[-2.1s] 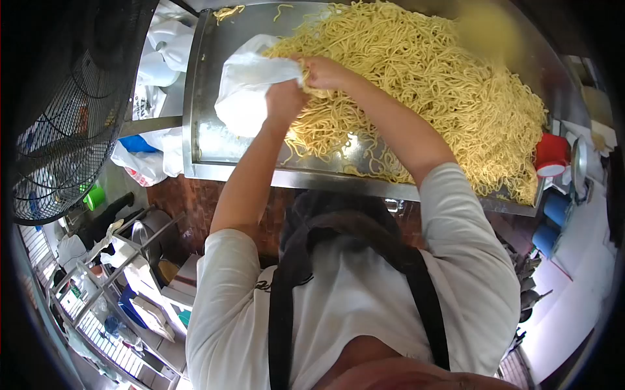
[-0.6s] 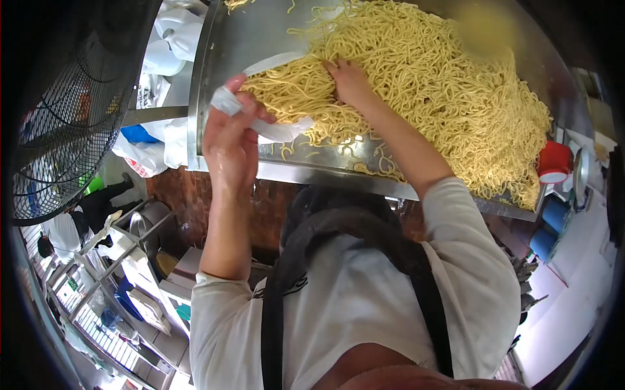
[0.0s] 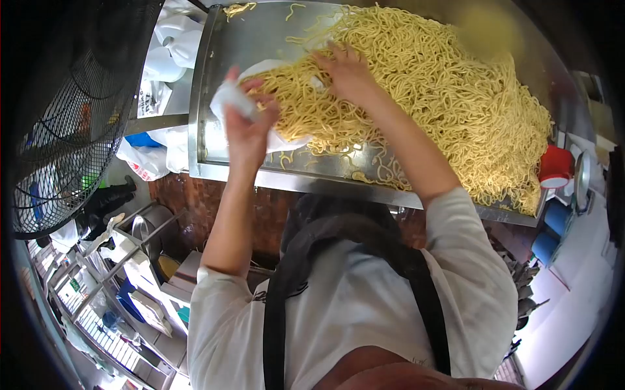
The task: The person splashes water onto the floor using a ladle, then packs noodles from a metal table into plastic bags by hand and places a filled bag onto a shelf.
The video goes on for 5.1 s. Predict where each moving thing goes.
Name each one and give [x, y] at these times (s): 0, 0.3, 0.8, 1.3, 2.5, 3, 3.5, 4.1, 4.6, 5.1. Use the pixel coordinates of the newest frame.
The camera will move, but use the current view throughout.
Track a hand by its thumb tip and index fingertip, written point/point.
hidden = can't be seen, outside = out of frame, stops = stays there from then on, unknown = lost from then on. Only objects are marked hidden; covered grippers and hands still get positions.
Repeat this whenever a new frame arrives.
white plastic bag: [260, 103] [256, 104] [253, 111] [267, 133] [273, 114] [269, 115] [258, 139] [254, 161] [265, 130] [255, 146]
portion of yellow noodles: [291, 96] [314, 85] [279, 108] [296, 92] [290, 101] [278, 104] [274, 89] [282, 92] [254, 132] [261, 116]
left hand: [274, 101]/[244, 73] [307, 93]/[310, 66] [241, 120]/[240, 116] [271, 131]/[266, 93] [267, 116]/[261, 101] [258, 119]/[250, 105] [211, 137]/[205, 92] [246, 216]/[211, 125] [222, 179]/[198, 128] [223, 183]/[200, 133]
right hand: [334, 76]/[320, 53] [318, 93]/[303, 67] [464, 63]/[452, 46] [304, 101]/[301, 86] [451, 68]/[439, 37] [424, 46]/[412, 23] [250, 133]/[249, 132] [306, 102]/[297, 72] [293, 75]/[276, 59] [254, 149]/[241, 132]

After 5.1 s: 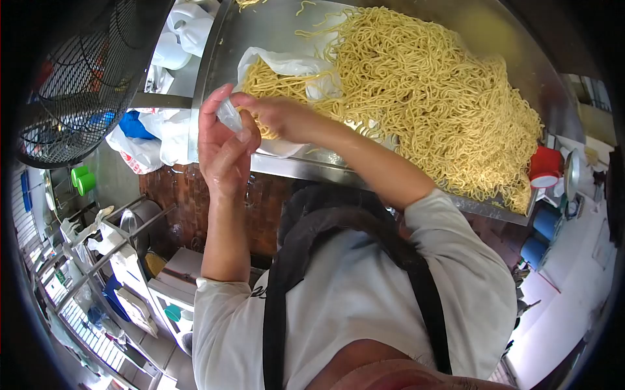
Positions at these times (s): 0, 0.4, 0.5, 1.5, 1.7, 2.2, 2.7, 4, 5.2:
white plastic bag: [281, 101] [278, 97] [275, 96] [273, 101] [269, 101] [274, 100] [273, 99] [323, 105] hidden
portion of yellow noodles: [273, 93] [283, 80] [279, 80] [268, 90] [265, 90] [270, 95] [279, 92] [328, 98] hidden
left hand: [245, 134]/[226, 86] [223, 104]/[212, 55] [224, 102]/[210, 54] [254, 97]/[250, 95] [241, 102]/[238, 104] [256, 99]/[241, 78] [305, 89]/[304, 76] [279, 54]/[273, 38] unknown
right hand: [264, 124]/[252, 107] [336, 90]/[323, 62] [341, 82]/[324, 62] [479, 98]/[471, 75] [530, 94]/[534, 81] [359, 99]/[355, 57] [338, 69]/[324, 57] [425, 114]/[416, 98] unknown

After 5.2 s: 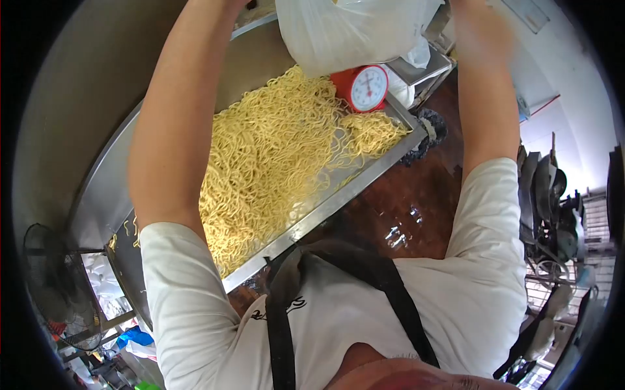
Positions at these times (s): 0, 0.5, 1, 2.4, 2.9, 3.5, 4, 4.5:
white plastic bag: hidden [379, 30] [379, 30] [383, 27] [383, 27] [383, 27] [383, 27] [362, 36]
portion of yellow noodles: hidden [382, 16] [362, 13] [364, 24] stops
large handful of yellow noodles: hidden hidden hidden hidden hidden [112, 44] [230, 185] hidden

